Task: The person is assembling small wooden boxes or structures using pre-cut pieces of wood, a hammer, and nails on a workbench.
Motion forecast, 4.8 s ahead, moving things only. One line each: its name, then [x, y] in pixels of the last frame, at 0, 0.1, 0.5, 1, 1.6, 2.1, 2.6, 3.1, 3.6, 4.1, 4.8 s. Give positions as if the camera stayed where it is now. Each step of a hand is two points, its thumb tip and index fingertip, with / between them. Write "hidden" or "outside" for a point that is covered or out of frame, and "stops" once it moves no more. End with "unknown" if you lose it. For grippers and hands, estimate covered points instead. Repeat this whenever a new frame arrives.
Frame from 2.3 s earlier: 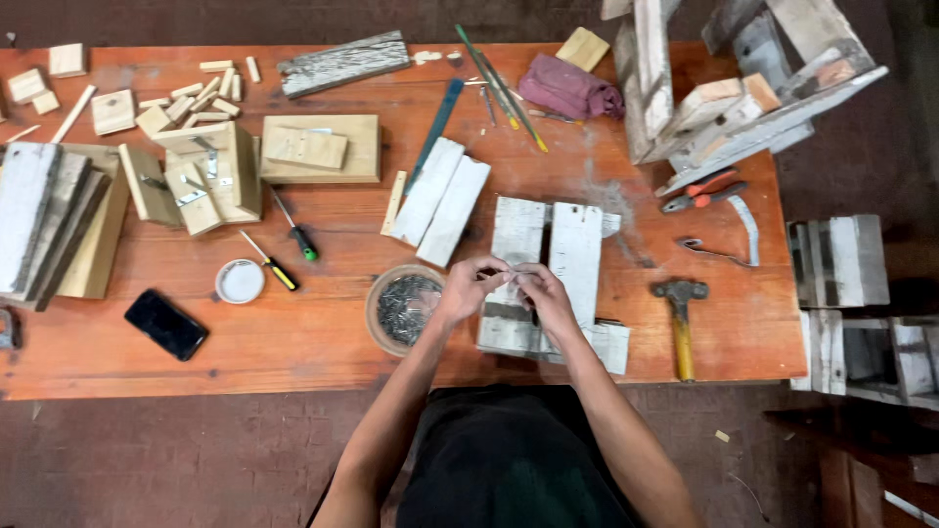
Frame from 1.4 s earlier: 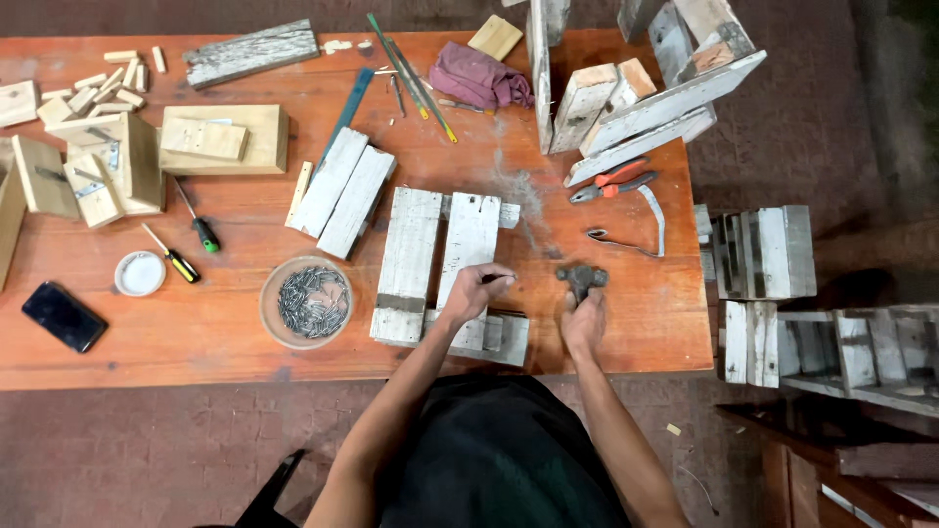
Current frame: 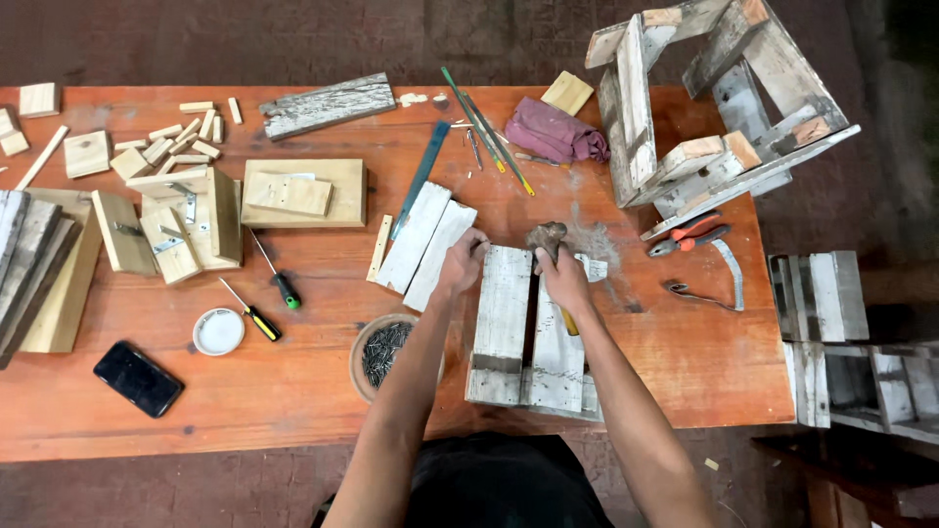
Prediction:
hammer with yellow handle: [556, 267] [553, 265] [550, 261] [547, 259] [547, 262] [547, 262] [535, 245] [514, 243] stops
left hand: [486, 245]/[487, 245] [486, 244]/[486, 243] [497, 241]/[496, 241] [507, 241]/[506, 239] [494, 247]/[496, 243] [495, 246]/[496, 244] [495, 249]/[496, 246] [493, 250]/[491, 250] [494, 251]/[491, 251] [493, 251]/[493, 250] [508, 271]/[496, 244]
right hand: [542, 247]/[544, 259] [535, 252]/[550, 252] [534, 247]/[541, 261] [535, 250]/[542, 262] [537, 248]/[542, 256] [538, 250]/[546, 250] [526, 250]/[540, 247] [512, 251]/[524, 247] stops

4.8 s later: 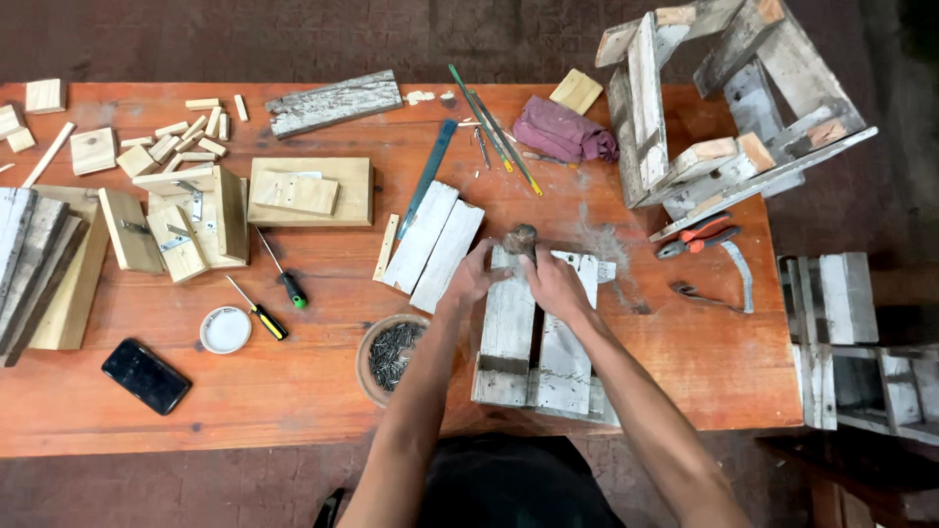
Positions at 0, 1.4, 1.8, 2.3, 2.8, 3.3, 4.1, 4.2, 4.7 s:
hammer with yellow handle: [525, 248] [521, 253] [512, 249] [549, 244] [656, 296] [616, 282] [518, 250] [523, 245] [548, 263]
left hand: [516, 271]/[504, 243] [512, 267]/[498, 240] [513, 268]/[500, 241] [512, 269]/[501, 244] [506, 245]/[501, 245] [518, 267]/[501, 242] stops
right hand: [523, 258]/[536, 252] [519, 268]/[536, 258] [510, 262]/[524, 247] [539, 258]/[555, 260] [646, 299]/[660, 303] [605, 285]/[612, 286] [519, 262]/[532, 251] [523, 259]/[536, 246] [541, 271]/[557, 268]

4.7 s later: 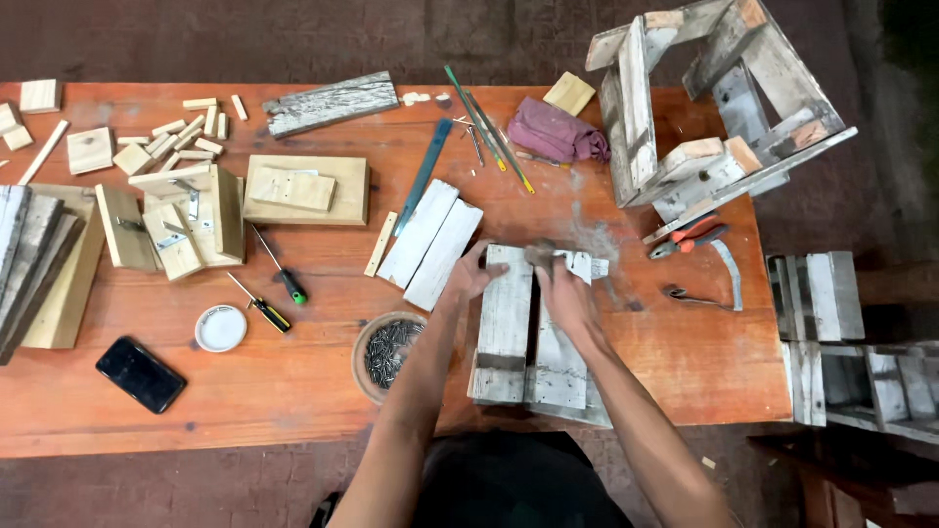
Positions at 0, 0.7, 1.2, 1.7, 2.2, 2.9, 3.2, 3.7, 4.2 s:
hammer with yellow handle: [544, 263] [628, 312] [624, 313] [622, 332] stops
small steel nail: hidden hidden hidden hidden hidden hidden hidden [389, 344] [438, 329]
left hand: [511, 265]/[496, 243] [498, 250]/[489, 243] [498, 296]/[474, 278] [402, 343]/[396, 342] [399, 336]/[393, 333] [389, 337]/[390, 335] [373, 340]/[377, 337] [385, 343]/[390, 338] [439, 333]/[443, 330]
right hand: [538, 270]/[554, 267] [625, 330]/[638, 321] [617, 321]/[632, 316] [448, 354]/[448, 350] [418, 352]/[421, 346] [422, 360]/[424, 358] [420, 360]/[419, 351] [395, 355]/[393, 339] [440, 326]/[441, 318]

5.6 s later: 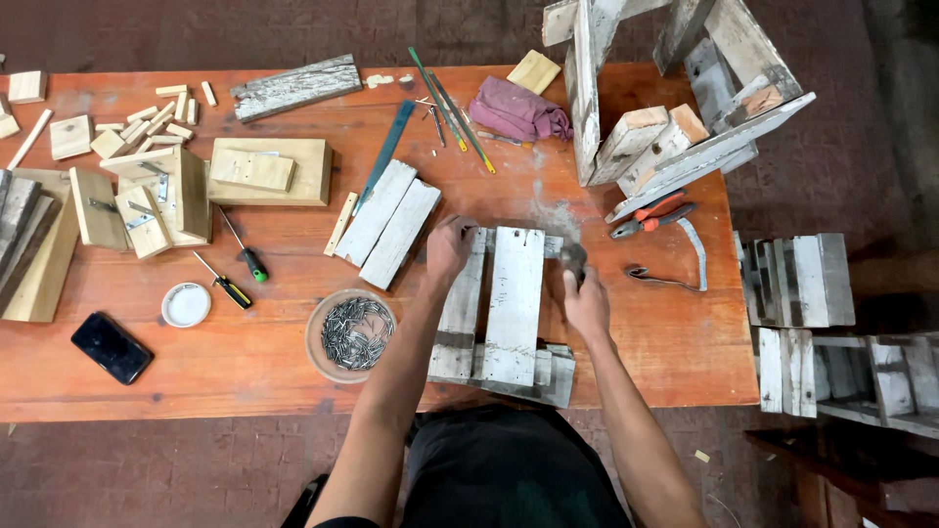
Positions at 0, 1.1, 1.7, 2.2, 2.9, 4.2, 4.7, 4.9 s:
hammer with yellow handle: [575, 267] [491, 228] [492, 225] [508, 225] [497, 224] [480, 229] [507, 205] [533, 216]
left hand: [473, 229]/[475, 225] [477, 233]/[473, 231] [479, 233]/[474, 235] [481, 234]/[479, 235] [476, 283]/[456, 227] [477, 271]/[459, 219] [478, 274]/[457, 220] [479, 279]/[460, 223]
right hand: [569, 272]/[581, 271] [489, 231]/[499, 232] [490, 229]/[500, 227] [504, 219]/[508, 232] [499, 231]/[509, 223] [483, 236]/[498, 230] [502, 218]/[521, 218] [530, 225]/[543, 229]

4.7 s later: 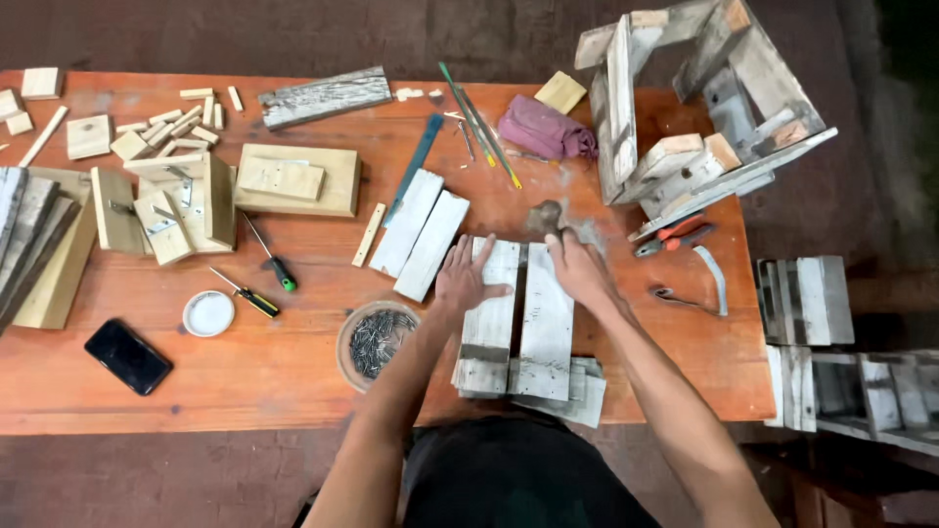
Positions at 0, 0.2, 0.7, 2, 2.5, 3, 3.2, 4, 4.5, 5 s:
hammer with yellow handle: [550, 224] [574, 235] [625, 303] [621, 321] [621, 321] [621, 321] [621, 321] [621, 321] [621, 321] [614, 306]
left hand: [514, 291]/[492, 237] [516, 295]/[496, 240] [526, 287]/[516, 248] [514, 288]/[498, 254] [509, 303]/[467, 266] [511, 303]/[469, 267] [498, 305]/[466, 272] [401, 332]/[389, 339] [404, 329]/[393, 336] [511, 279]/[508, 273]
right hand: [550, 238]/[562, 237] [576, 246]/[584, 248] [622, 317]/[638, 317] [581, 296]/[584, 301] [572, 289]/[574, 289] [572, 286]/[572, 287] [573, 292]/[586, 291] [426, 344]/[436, 342] [504, 324]/[507, 324] [608, 316]/[630, 313]

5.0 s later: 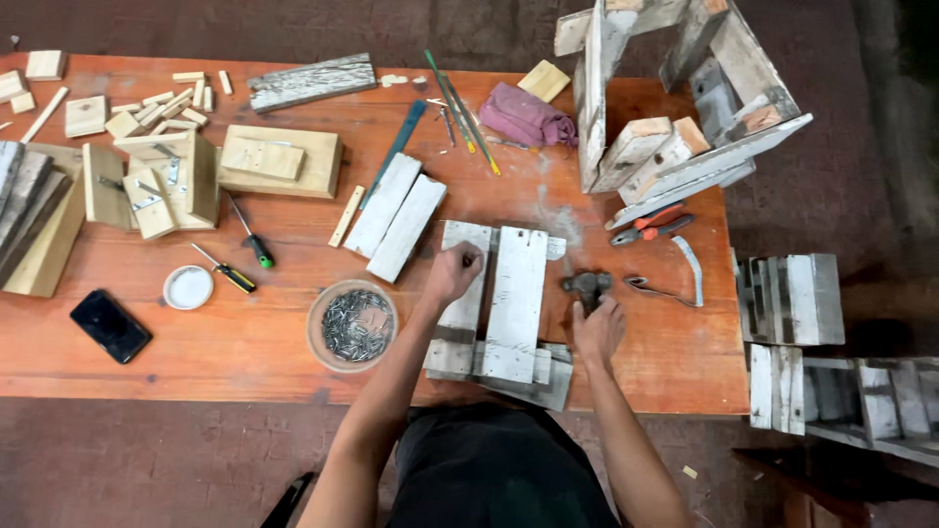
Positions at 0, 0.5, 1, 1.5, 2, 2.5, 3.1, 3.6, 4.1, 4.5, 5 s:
hammer with yellow handle: [588, 293] [591, 288] [555, 235] [528, 227] [528, 226] [528, 229] [529, 225] [525, 225] [533, 221] [527, 229] [526, 232]
small steel nail: [472, 257] [502, 233] stops
left hand: [481, 260]/[479, 256] [507, 234]/[505, 231] [508, 238]/[505, 236] stops
right hand: [579, 302]/[602, 299] [593, 296]/[600, 294] [554, 237]/[550, 253] [532, 224]/[536, 235] [535, 225]/[538, 237] [535, 226]/[541, 235] [539, 223]/[542, 232] [533, 222]/[536, 235] [538, 220]/[539, 237] [534, 229]/[539, 242] [530, 232]/[539, 240]

